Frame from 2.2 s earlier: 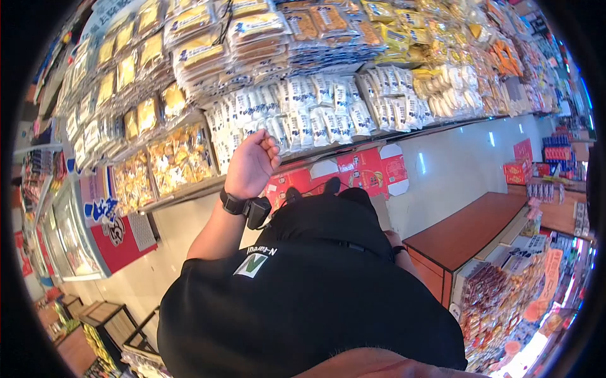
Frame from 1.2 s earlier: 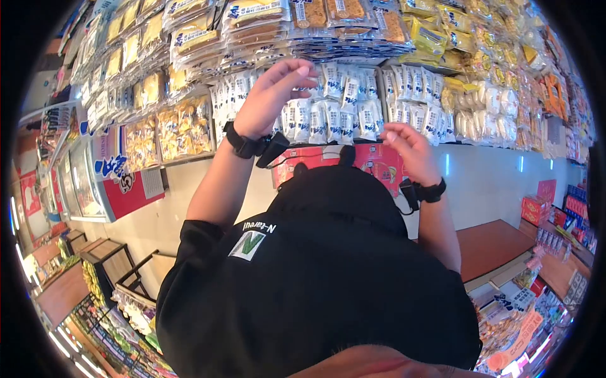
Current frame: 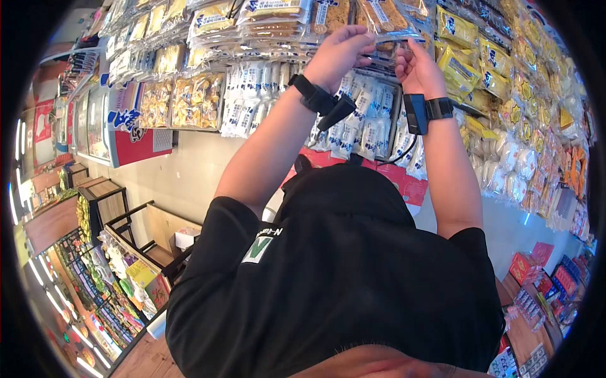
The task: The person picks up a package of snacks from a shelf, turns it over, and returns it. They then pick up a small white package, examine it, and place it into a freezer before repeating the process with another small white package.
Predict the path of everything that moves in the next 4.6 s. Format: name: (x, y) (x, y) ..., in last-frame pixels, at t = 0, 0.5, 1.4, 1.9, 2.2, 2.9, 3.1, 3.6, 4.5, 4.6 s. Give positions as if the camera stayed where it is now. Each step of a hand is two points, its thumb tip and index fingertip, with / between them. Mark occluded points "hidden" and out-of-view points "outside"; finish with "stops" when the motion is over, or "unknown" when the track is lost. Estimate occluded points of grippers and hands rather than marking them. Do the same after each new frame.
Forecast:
clear packet of brown toast snack: (384, 16) (405, 45) (345, 144) (336, 131) (370, 83) (377, 24) stops
clear packet of brown toast snack: hidden outside outside outside outside outside outside outside outside (406, 4)
left hand: (368, 36)/(367, 31) (368, 42)/(363, 36) (305, 141)/(316, 142) (299, 128)/(300, 111) (346, 103)/(346, 71) (369, 66)/(354, 43) (368, 63)/(354, 42) (338, 85)/(338, 76) (292, 115)/(298, 109) (293, 117)/(298, 112)
right hand: (411, 40)/(405, 44) (435, 72)/(427, 64) (385, 139)/(372, 133) (353, 172)/(348, 166) (373, 120)/(367, 119) (396, 55)/(376, 62) (387, 51)/(368, 56) (386, 40)/(367, 41) (437, 2)/(433, 3) (458, 7)/(457, 16)

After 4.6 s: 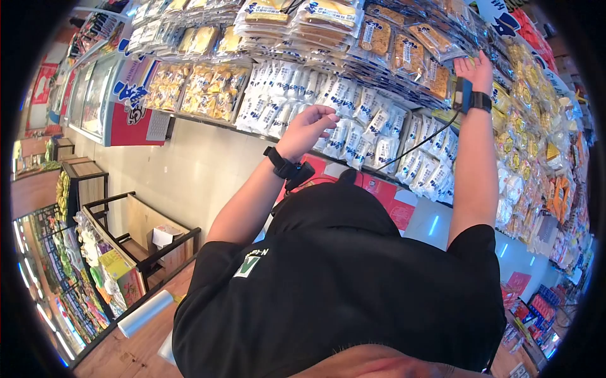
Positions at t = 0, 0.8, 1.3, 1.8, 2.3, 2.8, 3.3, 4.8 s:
small white packet with blue print: hidden hidden hidden hidden hidden (269, 115) (259, 116) (148, 218)
left hand: (333, 117)/(335, 114) (336, 124)/(339, 121) (282, 143)/(286, 138) (244, 152)/(249, 149) (212, 167)/(217, 163) (256, 132)/(265, 135) (248, 126)/(256, 127) (143, 223)/(146, 223)
right hand: (477, 51)/(473, 58) (442, 64)/(453, 62) (458, 111)/(454, 106) (346, 168)/(348, 164) (296, 173)/(298, 166) (276, 102)/(286, 93) (272, 105)/(279, 102) (150, 209)/(153, 208)

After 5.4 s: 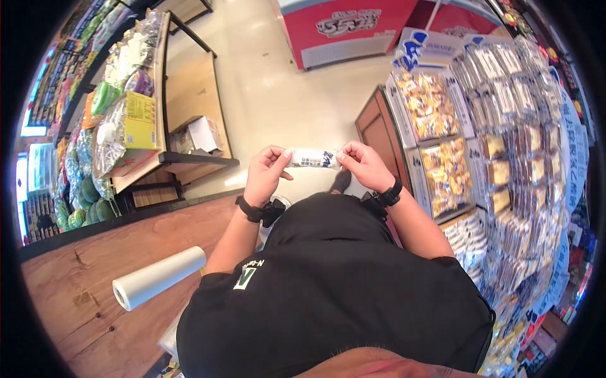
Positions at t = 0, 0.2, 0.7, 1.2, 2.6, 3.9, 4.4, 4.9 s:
small white packet with blue print: (314, 158) (319, 136) (322, 106) (305, 56) outside stops
left hand: (288, 153)/(290, 157) (291, 129)/(293, 132) (299, 101)/(301, 105) (284, 53)/(285, 57) outside outside outside outside
right hand: (340, 157)/(341, 160) (344, 131)/(345, 134) (345, 101)/(346, 105) (328, 54)/(329, 57) outside outside outside outside

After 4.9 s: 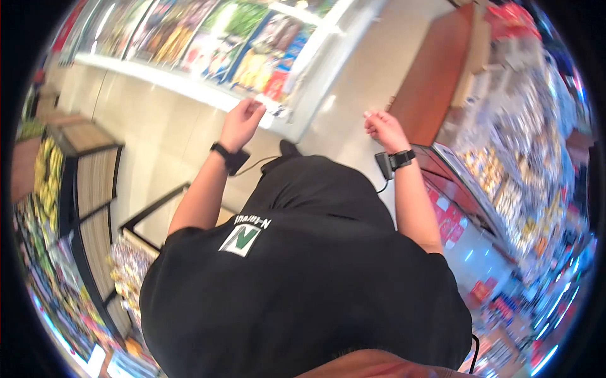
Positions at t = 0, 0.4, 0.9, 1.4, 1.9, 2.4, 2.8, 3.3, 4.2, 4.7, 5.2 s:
left hand: (263, 108)/(261, 105) (367, 165)/(363, 159) (424, 232)/(423, 223) (441, 245)/(441, 239) (464, 240)/(462, 236) (469, 229)/(466, 227) (475, 226)/(472, 223) (487, 238)/(485, 235) (518, 224)/(516, 223) (518, 220)/(517, 216) (516, 219)/(517, 209)
right hand: (367, 115)/(367, 119) (411, 213)/(405, 211) (404, 275)/(402, 272) (409, 282)/(407, 279) (434, 280)/(432, 278) (449, 272)/(447, 270) (458, 265)/(456, 263) (475, 262)/(472, 259) (486, 258)/(484, 257) (492, 248)/(489, 247) (507, 229)/(503, 227)

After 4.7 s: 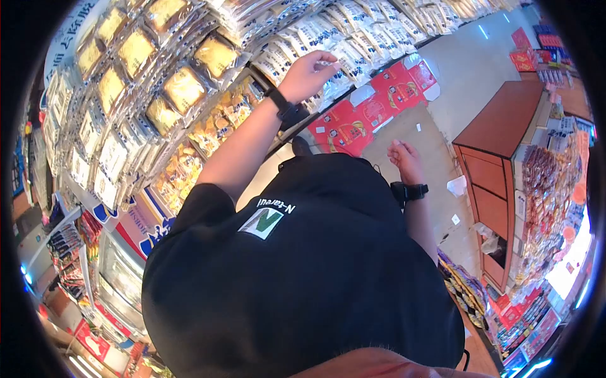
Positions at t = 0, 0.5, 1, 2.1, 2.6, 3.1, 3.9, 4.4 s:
small white packet with blue print: (333, 77) (353, 65) (353, 62) (338, 113) (304, 190) (280, 246) (273, 286) (257, 303)
left hand: (338, 68)/(335, 62) (349, 59)/(332, 43) (348, 53)/(336, 42) (316, 130)/(318, 131) (288, 214)/(291, 209) (272, 265)/(274, 257) (274, 300)/(276, 294) (268, 312)/(267, 307)
right hand: (396, 141)/(393, 142) (371, 87)/(367, 92) (366, 78)/(365, 87) (357, 90)/(367, 94) (314, 166)/(320, 167) (287, 226)/(291, 223) (268, 275)/(272, 272) (245, 300)/(247, 297)

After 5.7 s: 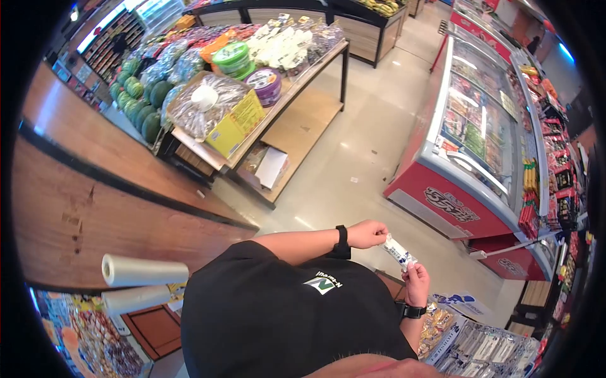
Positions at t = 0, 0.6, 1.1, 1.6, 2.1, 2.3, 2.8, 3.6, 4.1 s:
small white packet with blue print: (400, 253) (386, 214) (384, 183) (403, 164) (430, 156) (436, 157) (444, 150) stops
left hand: (385, 238)/(384, 238) (369, 200)/(370, 202) (369, 173)/(369, 175) (391, 150)/(391, 153) (425, 140)/(423, 143) (433, 140)/(431, 142) (444, 136)/(441, 138) stops
right hand: (411, 264)/(410, 268) (400, 225)/(399, 229) (400, 191)/(398, 196) (416, 173)/(415, 177) (439, 169)/(438, 173) (442, 171)/(440, 175) (448, 163)/(444, 166) (446, 154)/(443, 156) (453, 162)/(446, 167)

